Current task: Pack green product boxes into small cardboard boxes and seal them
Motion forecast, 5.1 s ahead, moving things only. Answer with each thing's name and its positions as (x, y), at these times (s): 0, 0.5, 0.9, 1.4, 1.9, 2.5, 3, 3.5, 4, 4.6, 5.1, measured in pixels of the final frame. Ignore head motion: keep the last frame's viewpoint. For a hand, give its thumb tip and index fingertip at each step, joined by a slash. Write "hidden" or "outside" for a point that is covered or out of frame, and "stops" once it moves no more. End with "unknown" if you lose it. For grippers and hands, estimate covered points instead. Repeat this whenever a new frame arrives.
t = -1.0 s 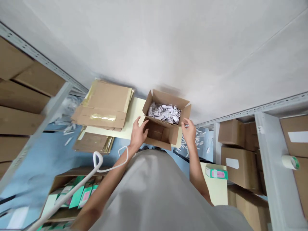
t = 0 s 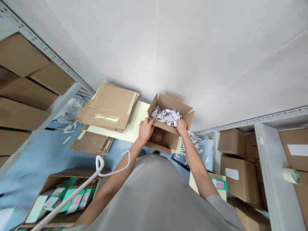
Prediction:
small cardboard box: (163, 139) (163, 139) (163, 139) (163, 139) (163, 139) (163, 139) (157, 137) (173, 156) (205, 203) outside outside
crumpled white paper wad: hidden (167, 134) (168, 138) (164, 139) (164, 139) (164, 139) (165, 139) (176, 162) (202, 210) outside outside
crumpled white paper wad: hidden hidden hidden hidden hidden (157, 137) (152, 133) (168, 150) (201, 192) (223, 226) (223, 225)
left hand: (152, 125)/(155, 120) (151, 122)/(154, 120) (152, 122)/(152, 120) (152, 122)/(153, 119) (152, 123)/(153, 119) (149, 124)/(151, 117) (146, 134)/(144, 128) (160, 145)/(160, 144) (202, 183)/(201, 183) (220, 206)/(218, 202) (214, 189)/(216, 179)
right hand: (178, 125)/(179, 123) (172, 140)/(170, 138) (169, 140)/(169, 141) (169, 125)/(171, 120) (174, 123)/(175, 122) (159, 138)/(159, 139) (171, 142)/(174, 143) (186, 172)/(185, 173) outside/(205, 230) outside outside

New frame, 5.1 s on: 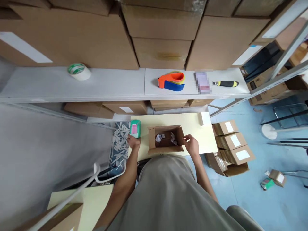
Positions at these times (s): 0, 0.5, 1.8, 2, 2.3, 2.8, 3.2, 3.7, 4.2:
small cardboard box: (166, 139) (166, 140) (165, 139) (165, 139) (164, 141) (159, 146) (114, 195) outside outside
green product box: (135, 129) (136, 127) (165, 137) (166, 138) (163, 143) (158, 148) (116, 194) outside outside
left hand: (142, 135)/(134, 133) (145, 138)/(139, 131) (153, 142)/(159, 134) (153, 141)/(159, 134) (149, 139)/(149, 134) (138, 149)/(139, 151) (95, 213)/(98, 213) outside outside
right hand: (184, 138)/(184, 138) (179, 138)/(178, 136) (176, 141)/(172, 133) (175, 140)/(172, 136) (179, 136)/(180, 132) (178, 139)/(178, 141) (134, 167)/(137, 167) (77, 228)/(85, 222) outside

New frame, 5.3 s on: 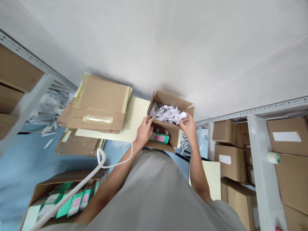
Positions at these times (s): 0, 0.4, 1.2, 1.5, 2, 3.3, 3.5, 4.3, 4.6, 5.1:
small cardboard box: (162, 137) (162, 137) (162, 137) (162, 137) (162, 137) (162, 138) (162, 138) (217, 196) (225, 214) (222, 211)
green product box: (159, 138) (159, 138) (159, 138) (159, 138) (159, 138) (159, 138) (159, 139) (210, 191) (217, 208) (218, 210)
crumpled white paper wad: (183, 116) (167, 139) (166, 141) (166, 141) (166, 141) (165, 141) (165, 142) (210, 198) (216, 215) (213, 211)
crumpled white paper wad: hidden hidden hidden hidden (180, 116) (154, 138) (154, 138) (209, 186) (216, 203) (217, 205)
left hand: (151, 127)/(154, 118) (151, 125)/(154, 118) (151, 125)/(154, 118) (151, 126)/(154, 120) (152, 126)/(155, 119) (147, 132)/(143, 128) (145, 134)/(142, 135) (208, 175)/(204, 173) (217, 189)/(215, 188) (212, 208)/(220, 199)
right hand: (179, 121)/(184, 115) (168, 145)/(167, 139) (170, 121)/(172, 118) (171, 121)/(172, 116) (178, 118)/(180, 113) (179, 139)/(183, 139) (179, 141)/(178, 142) (221, 214)/(216, 212) outside (208, 221)/(213, 216)

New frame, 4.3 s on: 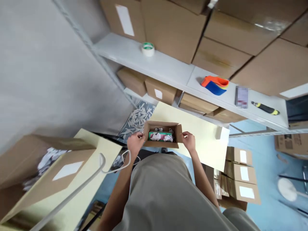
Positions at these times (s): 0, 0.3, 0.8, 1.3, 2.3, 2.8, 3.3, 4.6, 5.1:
small cardboard box: (162, 135) (180, 131) stops
green product box: (161, 137) (178, 133) (180, 133) hidden hidden hidden hidden hidden hidden
orange and blue tape dispenser: (216, 85) (216, 85) (216, 85) (216, 85) (216, 85) (211, 84) (194, 106) (182, 134) (180, 136)
crumpled white paper wad: (168, 138) (185, 136) (182, 136) hidden hidden hidden hidden hidden hidden
crumpled white paper wad: (156, 137) (174, 133) (176, 132) hidden hidden hidden hidden hidden hidden
left hand: (144, 135)/(143, 136) (164, 127)/(163, 128) (174, 141)/(174, 127) (170, 127)/(174, 121) (173, 121)/(175, 120) (204, 98)/(208, 97) (190, 118)/(190, 116) (176, 126)/(176, 129) (173, 129)/(172, 132)
right hand: (181, 133)/(181, 136) (198, 134)/(197, 136) (185, 147)/(186, 138) (192, 136)/(192, 127) (193, 125)/(191, 123) (210, 88)/(214, 82) (192, 111)/(195, 109) (180, 138)/(183, 137) (178, 139)/(183, 139)

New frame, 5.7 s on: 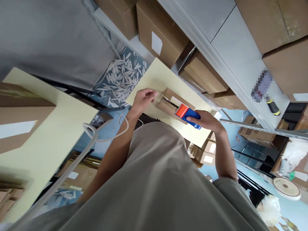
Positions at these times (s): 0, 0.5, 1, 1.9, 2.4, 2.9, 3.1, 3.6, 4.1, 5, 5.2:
orange and blue tape dispenser: (188, 116) (182, 109) (182, 109) (212, 129) (199, 123) (195, 120) (194, 120) (197, 122) (197, 122) (194, 119) (194, 124)
left hand: (159, 92)/(157, 95) (157, 92)/(156, 94) (161, 95)/(157, 93) (163, 96)/(159, 96) (163, 96)/(159, 96) (164, 96)/(159, 95) (164, 96)/(160, 95) (172, 102)/(162, 97) (163, 104)/(160, 100) (170, 129)/(170, 125) (184, 131)/(184, 129)
right hand: (184, 118)/(192, 121) (178, 110)/(187, 114) (176, 109)/(187, 113) (205, 126)/(211, 131) (192, 123)/(198, 122) unknown

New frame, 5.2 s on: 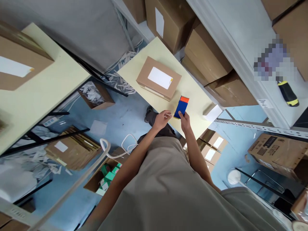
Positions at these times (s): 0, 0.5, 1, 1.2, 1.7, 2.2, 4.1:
orange and blue tape dispenser: (182, 107) (182, 113) (179, 118) (178, 123) (177, 126) (175, 125) (181, 104)
left hand: (171, 116)/(171, 114) (174, 124)/(175, 120) (170, 118)/(170, 109) (169, 120)/(172, 115) (169, 122)/(169, 121) (168, 121)/(167, 121) (172, 90)/(166, 84)
right hand: (179, 110)/(178, 111) (178, 118)/(176, 116) (176, 124)/(178, 120) (176, 129)/(178, 126) (178, 132)/(178, 125) (174, 130)/(177, 124) (174, 109)/(178, 105)

